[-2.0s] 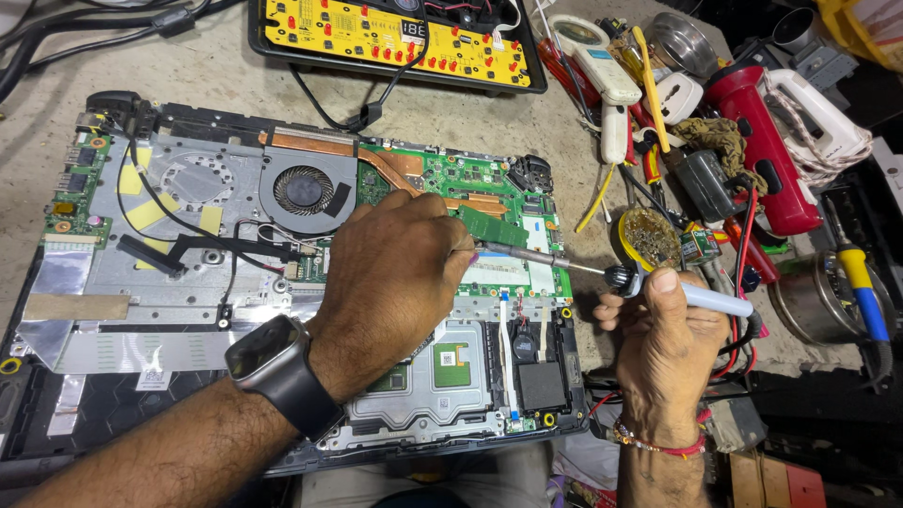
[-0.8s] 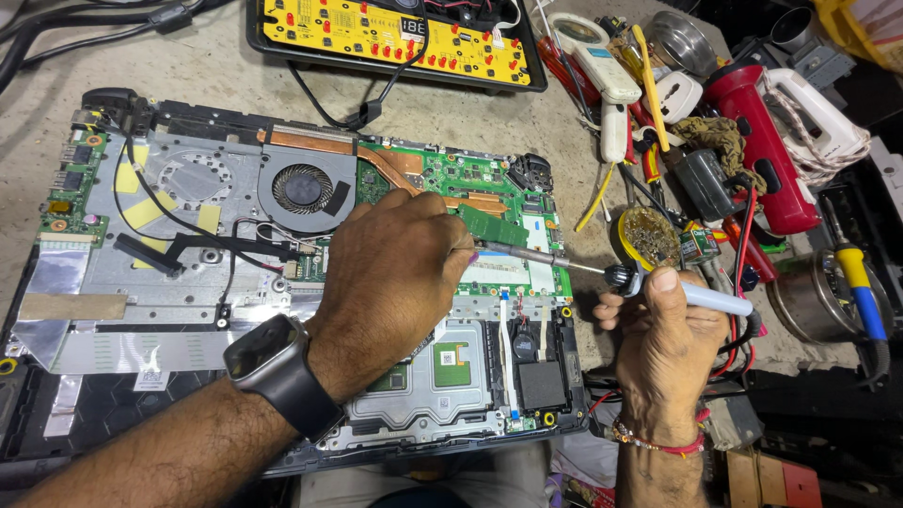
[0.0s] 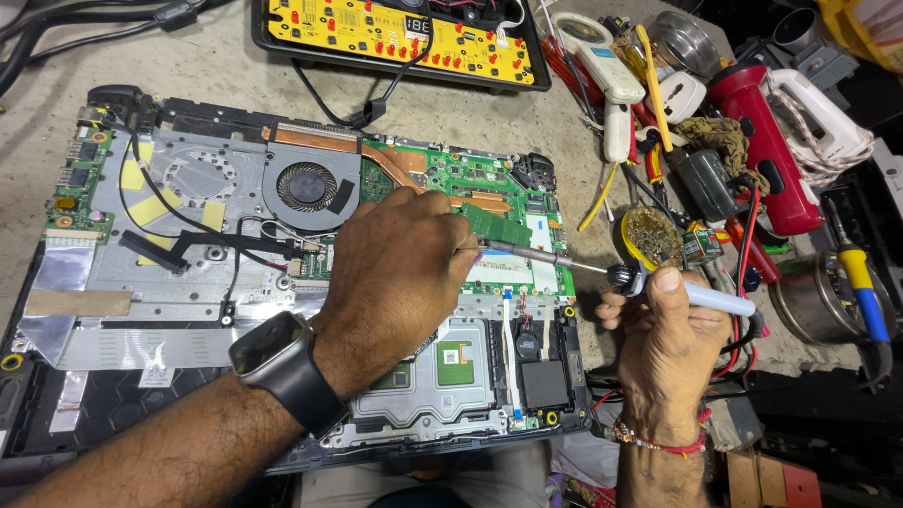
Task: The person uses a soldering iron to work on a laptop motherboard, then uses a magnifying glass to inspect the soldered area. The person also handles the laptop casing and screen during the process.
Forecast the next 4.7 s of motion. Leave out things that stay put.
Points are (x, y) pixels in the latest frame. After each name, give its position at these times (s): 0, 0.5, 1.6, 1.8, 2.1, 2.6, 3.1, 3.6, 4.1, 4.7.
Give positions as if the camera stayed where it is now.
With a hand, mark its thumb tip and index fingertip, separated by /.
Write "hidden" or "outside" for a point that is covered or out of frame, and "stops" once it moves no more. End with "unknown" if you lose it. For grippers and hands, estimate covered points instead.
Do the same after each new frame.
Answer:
grey-handled soldering iron: (641, 282) (641, 282) (641, 282) (642, 282) (642, 282) (641, 282) (643, 283) (641, 284) (641, 283) (700, 292)
right hand: (673, 273)/(650, 285) (672, 274)/(649, 286) (675, 274)/(651, 286) (675, 274)/(651, 286) (673, 274)/(650, 286) (672, 275)/(652, 288) (676, 276)/(651, 286) (673, 276)/(651, 287) (674, 277)/(650, 287) (732, 296)/(689, 295)

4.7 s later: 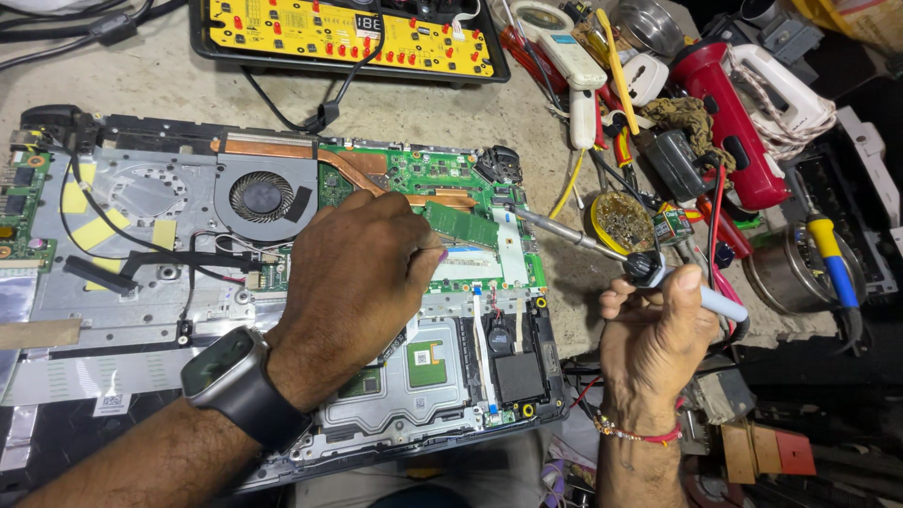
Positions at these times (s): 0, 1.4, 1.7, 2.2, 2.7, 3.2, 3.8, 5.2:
grey-handled soldering iron: (657, 275) (819, 422) (756, 386) (764, 407) (764, 407) (764, 407) (764, 407) hidden
green RAM stick: (461, 224) hidden (458, 219) (459, 232) (450, 233) (436, 223) (433, 225) (458, 240)
right hand: (699, 275)/(659, 276) (803, 411)/(769, 408) (766, 376)/(714, 352) (688, 381)/(701, 392) (461, 252)/(471, 203) (447, 247)/(467, 209) (448, 243)/(478, 212) (689, 373)/(717, 385)

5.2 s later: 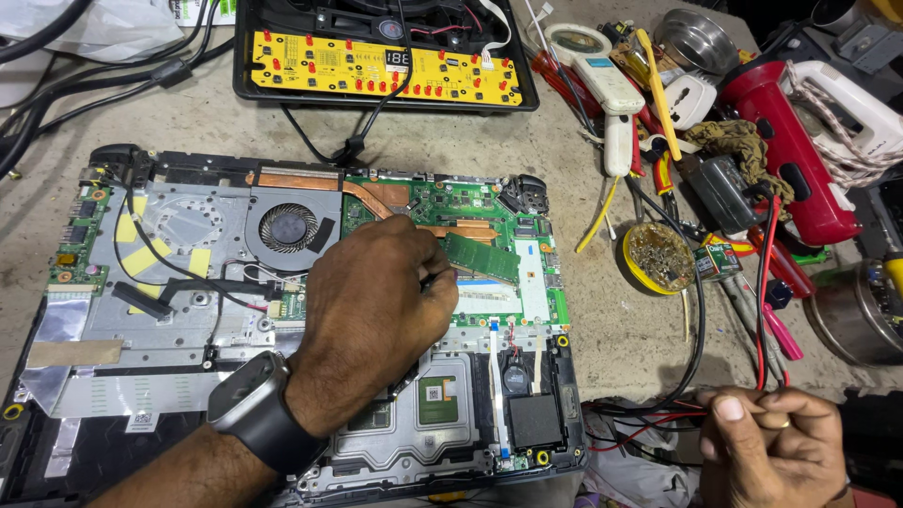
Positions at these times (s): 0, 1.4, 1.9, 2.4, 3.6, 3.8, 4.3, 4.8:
yellow and blue soldering iron: (895, 274) (895, 274) (895, 281) outside (770, 261) (687, 253) (626, 283) (603, 306)
green RAM stick: (481, 258) (485, 254) (485, 254) (485, 254) (467, 267) stops
right hand: (733, 399)/(765, 414) outside/(878, 399) outside outside (826, 284)/(826, 293) (735, 282)/(748, 277) (666, 303)/(683, 288) (633, 324)/(663, 309)

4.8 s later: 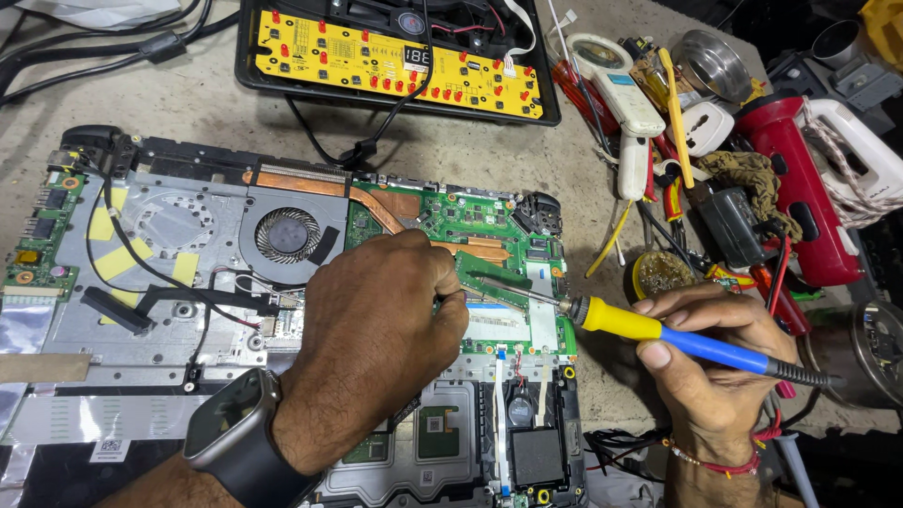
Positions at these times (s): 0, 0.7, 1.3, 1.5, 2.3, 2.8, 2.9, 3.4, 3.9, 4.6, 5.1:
yellow and blue soldering iron: (621, 322) (611, 332) (609, 331) (608, 333) (639, 328) (640, 328) (640, 328) (630, 333) (629, 332) (619, 338) (611, 339)
right hand: (650, 342)/(680, 329) (640, 352)/(671, 341) (637, 351)/(668, 340) (633, 353)/(664, 342) (664, 349)/(699, 339) (667, 349)/(701, 339) (666, 349)/(701, 339) (661, 356)/(695, 339) (660, 348)/(694, 336) (651, 355)/(686, 344) (640, 359)/(673, 350)

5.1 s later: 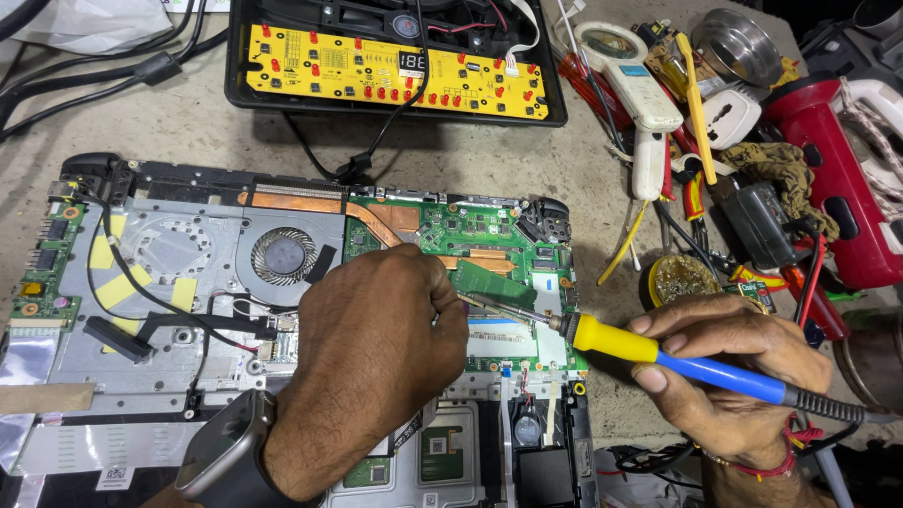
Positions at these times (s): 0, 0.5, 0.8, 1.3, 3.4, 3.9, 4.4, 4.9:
yellow and blue soldering iron: (614, 340) (614, 343) (614, 341) (633, 337) outside outside stops
green RAM stick: (497, 286) (499, 287) (498, 287) (497, 287) hidden (497, 251) (508, 257) (500, 256)
left hand: (443, 316)/(440, 311) (444, 315)/(440, 311) (444, 315)/(440, 308) (443, 313)/(440, 307) (437, 243)/(418, 240) (467, 227)/(443, 241) (456, 218)/(451, 221) (452, 238)/(452, 216)
right hand: (644, 360)/(678, 350) (643, 361)/(677, 355) (645, 362)/(676, 353) (664, 356)/(704, 342) outside outside (619, 296)/(620, 273) (540, 271)/(542, 248)

